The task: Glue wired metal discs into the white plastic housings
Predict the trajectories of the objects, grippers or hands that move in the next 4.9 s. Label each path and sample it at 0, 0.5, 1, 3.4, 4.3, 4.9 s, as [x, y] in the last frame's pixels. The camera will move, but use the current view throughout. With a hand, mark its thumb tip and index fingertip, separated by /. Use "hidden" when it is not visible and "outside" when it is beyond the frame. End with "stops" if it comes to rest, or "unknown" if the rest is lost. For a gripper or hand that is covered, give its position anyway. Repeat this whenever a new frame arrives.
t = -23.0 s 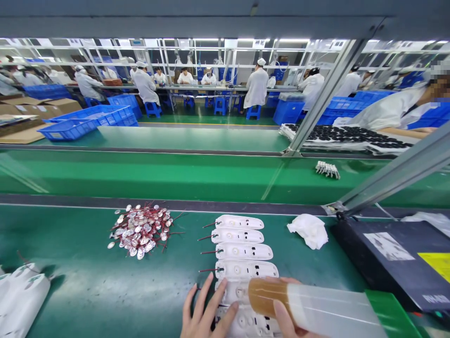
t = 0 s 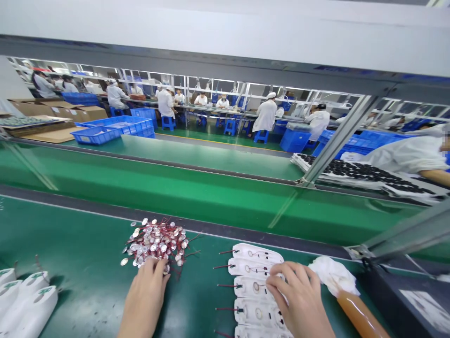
wired metal disc: hidden hidden hidden [236, 298] [259, 311] [259, 313]
left hand: [165, 267]/[168, 263] [163, 266]/[158, 263] [158, 264]/[160, 265] [198, 287]/[199, 284] [180, 271]/[183, 271] [180, 270]/[182, 268]
right hand: [274, 276]/[267, 285] [275, 284]/[269, 291] [276, 297]/[258, 294] [250, 294]/[246, 304] [272, 304]/[267, 315] [277, 312]/[264, 322]

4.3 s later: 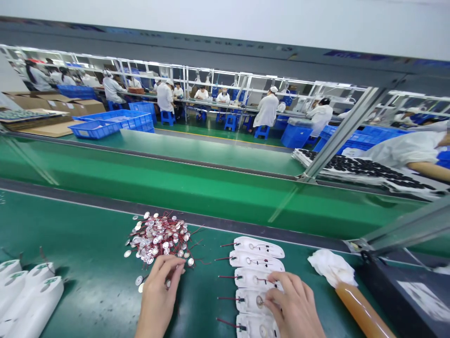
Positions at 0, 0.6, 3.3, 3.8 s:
right hand: [272, 294]/[267, 304] [276, 302]/[264, 311] unknown

